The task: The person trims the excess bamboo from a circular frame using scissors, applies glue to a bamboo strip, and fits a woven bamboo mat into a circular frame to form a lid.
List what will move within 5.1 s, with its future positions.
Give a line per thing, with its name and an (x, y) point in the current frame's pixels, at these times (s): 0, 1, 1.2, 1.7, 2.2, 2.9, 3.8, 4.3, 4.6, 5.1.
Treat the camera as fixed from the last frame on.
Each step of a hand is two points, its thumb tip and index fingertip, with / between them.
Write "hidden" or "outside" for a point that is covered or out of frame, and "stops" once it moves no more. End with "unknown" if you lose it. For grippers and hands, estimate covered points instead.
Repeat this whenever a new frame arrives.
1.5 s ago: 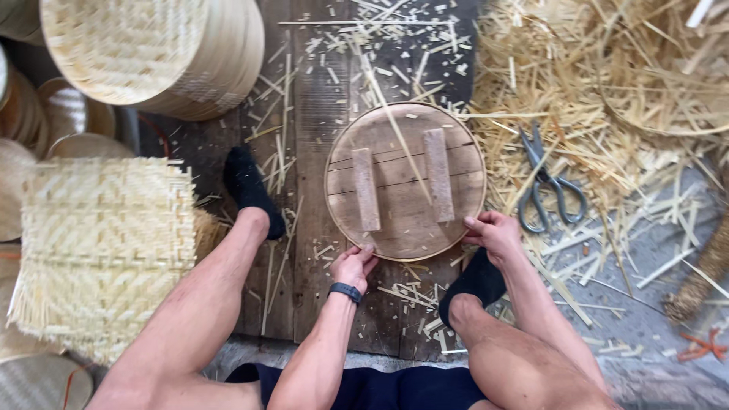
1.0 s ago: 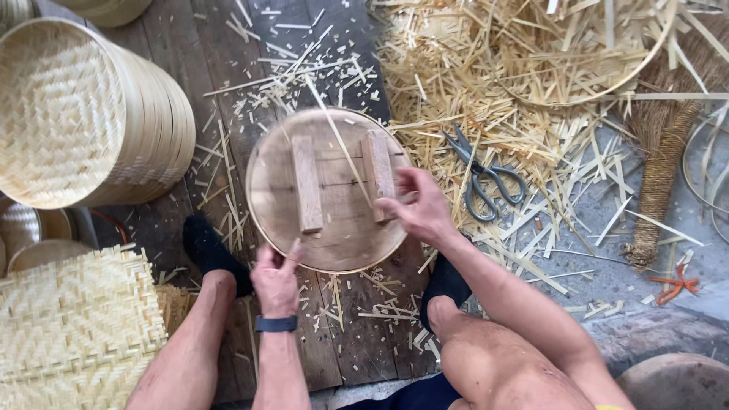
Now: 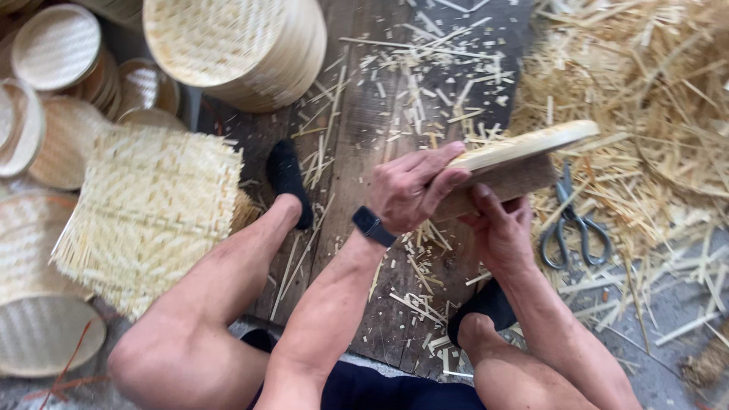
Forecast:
round wooden mold board: (501, 182) (476, 202) (505, 207) hidden hidden (452, 175) stops
round woven bamboo tray: (518, 148) (402, 90) (423, 144) (457, 195) (461, 163) outside (227, 11) (223, 12) (224, 27) (224, 27)
square woven bamboo mat: (150, 214) (150, 214) (150, 214) (150, 214) (150, 214) (150, 214) (150, 214) (150, 214) (150, 214) (103, 216)
left hand: (460, 175)/(460, 146) (288, 74)/(289, 59) (335, 101)/(337, 99) (427, 144)/(418, 127) (441, 259)/(461, 237) (243, 72)/(253, 54) (248, 83)/(258, 70) (246, 85)/(250, 66) (249, 152)/(210, 107) (118, 234)/(122, 234)
right hand: (482, 191)/(490, 169) (499, 244)/(490, 234) (496, 258)/(487, 238) (536, 231)/(530, 228) (501, 264)/(500, 262) (503, 268)/(505, 267) (504, 265)/(507, 265) (506, 266)/(507, 264) (509, 265)/(511, 263) (505, 259)/(506, 262)

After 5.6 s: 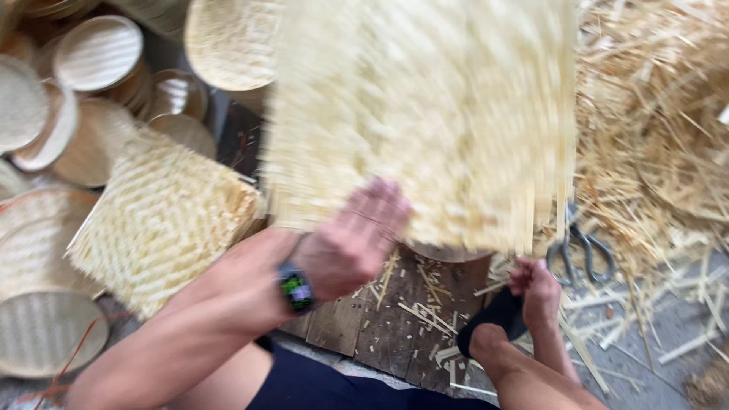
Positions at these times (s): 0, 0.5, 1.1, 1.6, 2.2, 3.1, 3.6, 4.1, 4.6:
square woven bamboo mat: (421, 120) (473, 202) (474, 195) (513, 194) (461, 194) (429, 199) (554, 179) stops
thin bamboo hoop: outside outside outside outside outside outside outside (676, 320) (629, 324)
left hand: (374, 231)/(397, 202) (406, 191)/(388, 175) (397, 185)/(387, 183) (442, 216)/(441, 218) (392, 193)/(385, 184) (372, 191)/(353, 179) (655, 216)/(682, 189) (566, 156)/(561, 210) (538, 132)/(518, 194)
right hand: (544, 263)/(527, 260) (538, 248)/(539, 245) (460, 231)/(475, 197) (463, 233)/(479, 199) (539, 214)/(547, 217) (691, 236)/(686, 231) outside (586, 184)/(659, 196) (562, 171)/(590, 178)

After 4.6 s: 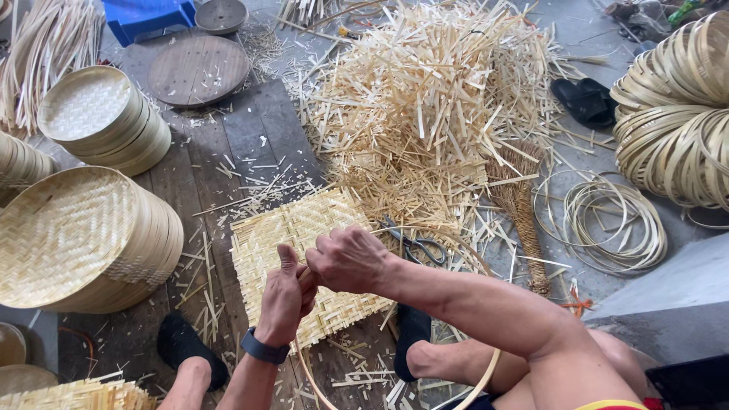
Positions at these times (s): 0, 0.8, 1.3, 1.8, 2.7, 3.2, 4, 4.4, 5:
thin bamboo hoop: (396, 330) (380, 303) (332, 253) (313, 223) (312, 256) (315, 263) (319, 270) (319, 273) (323, 276)
left hand: (279, 248)/(298, 291) (273, 241)/(271, 272) (207, 235)/(220, 260) (181, 238)/(200, 266) (231, 288)/(232, 281) (255, 307)/(250, 301) (267, 323)/(259, 317) (268, 324)/(262, 321) (267, 329)/(260, 328)
right hand: (312, 262)/(329, 258) (362, 211)/(394, 216) (423, 165)/(409, 182) (421, 171)/(404, 188) (385, 245)/(385, 233) (383, 262)/(382, 246) (385, 270)/(390, 267) (385, 270)/(390, 267) (388, 277)/(393, 273)

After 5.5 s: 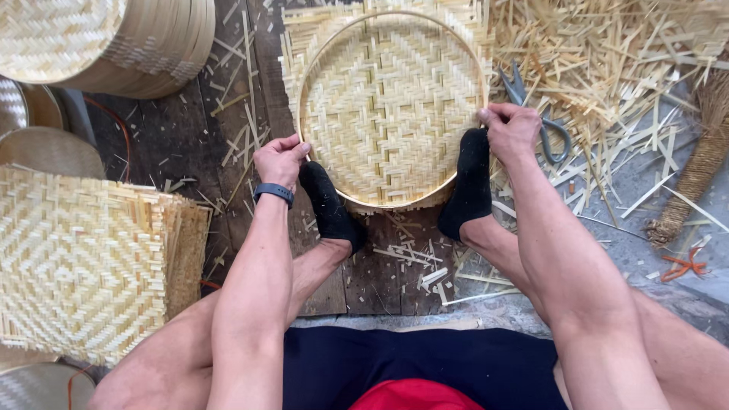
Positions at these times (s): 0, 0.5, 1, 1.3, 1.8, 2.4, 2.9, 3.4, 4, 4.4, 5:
square woven bamboo mat: (388, 105) (386, 102) (385, 100) (386, 105) (386, 103) (383, 125) (382, 130) (381, 146) (391, 132) (394, 139) (397, 133)
thin bamboo hoop: (392, 109) (390, 111) (388, 115) (392, 118) (392, 116) (387, 141) (384, 143) (383, 155) (398, 138) (400, 142) (403, 134)
left hand: (307, 144)/(300, 139) (322, 93)/(295, 65) (368, 14)/(358, 28) (371, 19)/(361, 31) (369, 24)/(370, 24) (381, 17)/(370, 42) (381, 22)/(366, 47) (371, 41)/(362, 63) (294, 76)/(305, 112) (294, 78)/(306, 114) (286, 93)/(306, 123)
right hand: (481, 115)/(489, 108) (386, 204)/(370, 150) (379, 205)/(367, 161) (383, 190)/(367, 162) (347, 206)/(358, 168) (399, 24)/(404, 31) (449, 50)/(450, 87) (392, 2)/(394, 12) (306, 66)/(357, 62) (298, 61)/(311, 45) (291, 89)/(339, 73)

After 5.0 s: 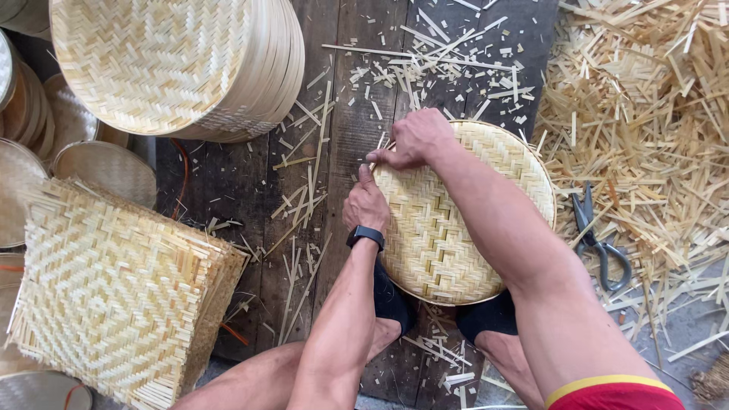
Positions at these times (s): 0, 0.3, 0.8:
square woven bamboo mat: (458, 212) (463, 212) (460, 184)
thin bamboo hoop: (462, 212) (468, 212) (460, 186)
left hand: (362, 165)/(371, 186) (365, 163)/(375, 185) (345, 174)/(350, 188)
right hand: (369, 162)/(417, 153) (370, 159)/(414, 152) (678, 288)/(703, 276)

